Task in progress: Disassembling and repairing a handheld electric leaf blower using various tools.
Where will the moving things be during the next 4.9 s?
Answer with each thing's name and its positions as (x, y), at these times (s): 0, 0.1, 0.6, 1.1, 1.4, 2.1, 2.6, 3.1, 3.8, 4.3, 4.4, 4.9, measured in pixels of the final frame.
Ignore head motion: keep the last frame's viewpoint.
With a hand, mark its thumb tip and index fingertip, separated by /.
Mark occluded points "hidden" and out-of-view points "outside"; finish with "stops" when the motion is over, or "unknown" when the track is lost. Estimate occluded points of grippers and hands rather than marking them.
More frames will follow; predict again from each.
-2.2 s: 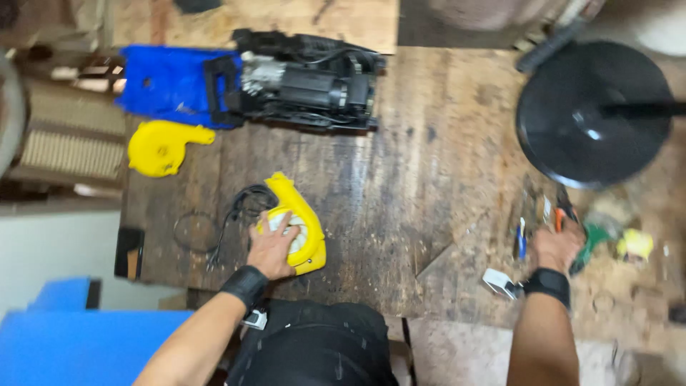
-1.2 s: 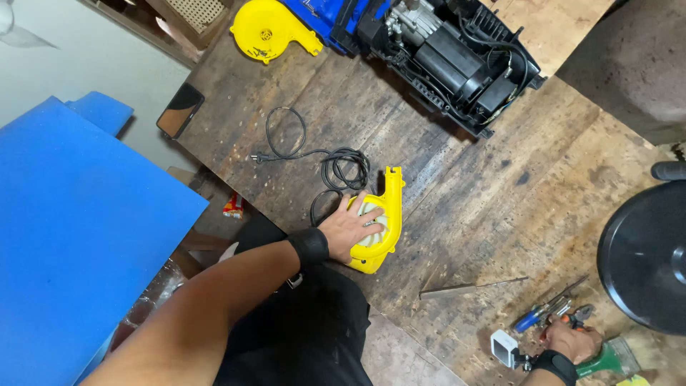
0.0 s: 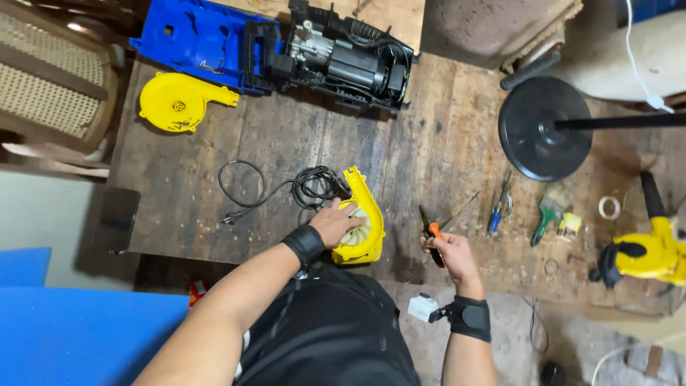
yellow leaf blower body with white impeller and cord: (359, 223) (361, 221) (363, 212) (364, 210) (368, 213) stops
orange and black pliers: (432, 232) (425, 233) (393, 231) (382, 231) (380, 233) (381, 239) (380, 236) (383, 239) (386, 234) (403, 250) (400, 246) (384, 246)
left hand: (340, 237)/(365, 222) (342, 231)/(366, 218) (349, 233)/(373, 207) (350, 230)/(375, 205) (348, 235)/(376, 217) (349, 233)/(378, 217) (350, 232)/(377, 218) (353, 232)/(378, 220) (354, 234)/(377, 220) stops
right hand: (431, 242)/(424, 242) (423, 243)/(421, 248) (390, 230)/(391, 248) (381, 221)/(383, 250) (382, 224)/(379, 245) (383, 229)/(386, 254) (373, 229)/(381, 247) (376, 229)/(386, 254) (382, 239)/(390, 237) (396, 251)/(405, 270) (394, 245)/(395, 263) (384, 240)/(383, 265)

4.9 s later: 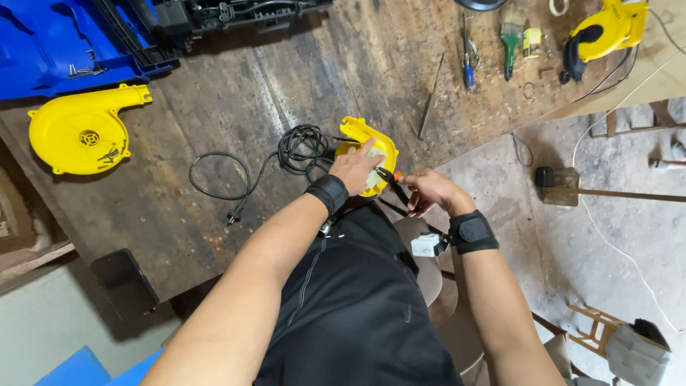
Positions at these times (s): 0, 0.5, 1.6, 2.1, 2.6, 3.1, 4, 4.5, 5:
right hand: (400, 178)/(409, 200) (402, 176)/(413, 192) (406, 173)/(419, 187) (404, 172)/(416, 186) (399, 183)/(405, 179) (407, 181)/(408, 198) (411, 175)/(408, 188) (402, 193)/(402, 181) (411, 180)/(405, 194)

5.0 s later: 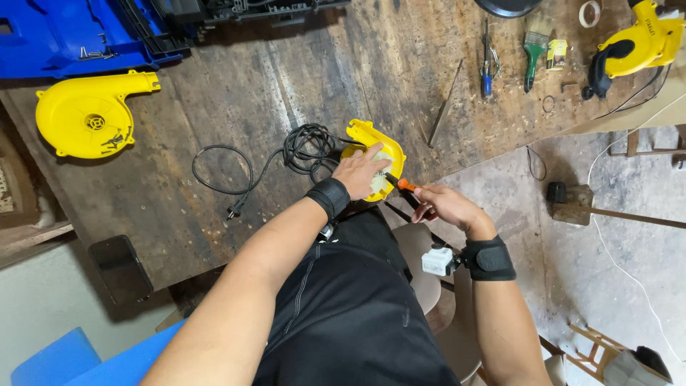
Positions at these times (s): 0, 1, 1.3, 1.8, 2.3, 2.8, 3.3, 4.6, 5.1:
right hand: (418, 189)/(411, 202) (421, 177)/(424, 195) (410, 199)/(416, 195) (426, 180)/(421, 197) (431, 177)/(429, 195) (412, 201)/(420, 202) (433, 182)/(419, 194) (417, 193)/(420, 202) (430, 190)/(420, 203)

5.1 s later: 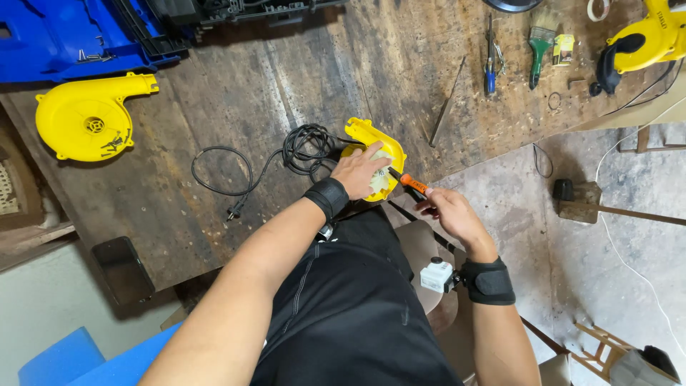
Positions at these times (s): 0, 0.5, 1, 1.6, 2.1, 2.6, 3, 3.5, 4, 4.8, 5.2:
orange and black pliers: (409, 183) (406, 187) (405, 186) (401, 188) (401, 188) (403, 186) (403, 185) (401, 186) (410, 197) (472, 195) (480, 162)
left hand: (369, 188)/(390, 162) (368, 188)/(388, 161) (369, 188)/(388, 161) (369, 188)/(387, 162) (369, 187)/(387, 161) (372, 188)/(387, 161) (369, 189)/(388, 162) (370, 188)/(387, 162) (367, 189)/(386, 161) (377, 167)/(377, 163) (386, 172)/(383, 167)
right hand: (431, 191)/(421, 203) (437, 183)/(435, 205) (430, 187)/(423, 202) (426, 189)/(414, 200) (427, 189)/(413, 200) (433, 184)/(432, 204) (434, 179)/(433, 199) (420, 190)/(409, 201) (425, 205)/(433, 210) (476, 198)/(465, 203) (477, 161)/(469, 169)

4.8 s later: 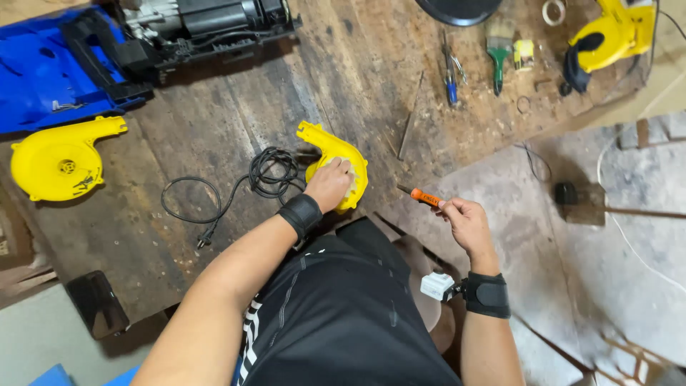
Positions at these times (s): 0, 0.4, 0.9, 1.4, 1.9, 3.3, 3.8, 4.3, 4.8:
yellow leaf blower body with white impeller and cord: (340, 169) (346, 180) (347, 180) (341, 184) (344, 178) (341, 174) (323, 169) (319, 160) (318, 161)
orange and black pliers: (424, 197) (448, 168) (432, 149) (419, 141) (411, 136) (405, 126) stops
left hand: (346, 183)/(346, 179) (357, 187)/(353, 183) (358, 181)/(352, 175) (364, 180)/(351, 175) (359, 180)/(355, 182) (350, 172)/(345, 163) (338, 204)/(315, 159) (329, 194)/(306, 149) (326, 192)/(304, 149)
right hand: (444, 203)/(436, 211) (452, 170)/(447, 178) (433, 144)/(424, 151) (426, 138)/(419, 140) (416, 141)/(411, 145) (424, 140)/(424, 155) (396, 177)/(400, 176) (349, 198)/(343, 190) (350, 193)/(351, 194)

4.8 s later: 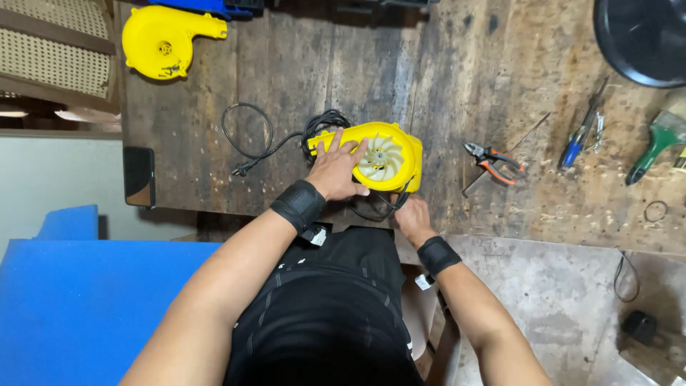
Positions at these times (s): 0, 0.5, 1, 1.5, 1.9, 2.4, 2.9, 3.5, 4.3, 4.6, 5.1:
yellow leaf blower body with white impeller and cord: (378, 158) (377, 159) (378, 163) (405, 185) (405, 185) (405, 185) (405, 185) (405, 185) (389, 183) (400, 180) (398, 186)
left hand: (362, 195)/(365, 142) (367, 201)/(368, 144) (376, 209)/(372, 151) (386, 191)/(386, 174) (366, 213)/(366, 205) (290, 165)/(288, 161) (181, 100)/(182, 98) (167, 91)/(166, 85) (334, 209)/(348, 152) (360, 216)/(375, 161) (369, 202)/(380, 164)
right hand: (396, 204)/(397, 205) (425, 191)/(423, 188) (432, 180)/(436, 174) (397, 178)/(396, 168) (377, 194)/(380, 185) (480, 187)/(483, 186) (557, 219)/(556, 227) (544, 222)/(545, 228) (373, 206)/(381, 169) (380, 208)/(383, 160) (384, 221)/(377, 171)

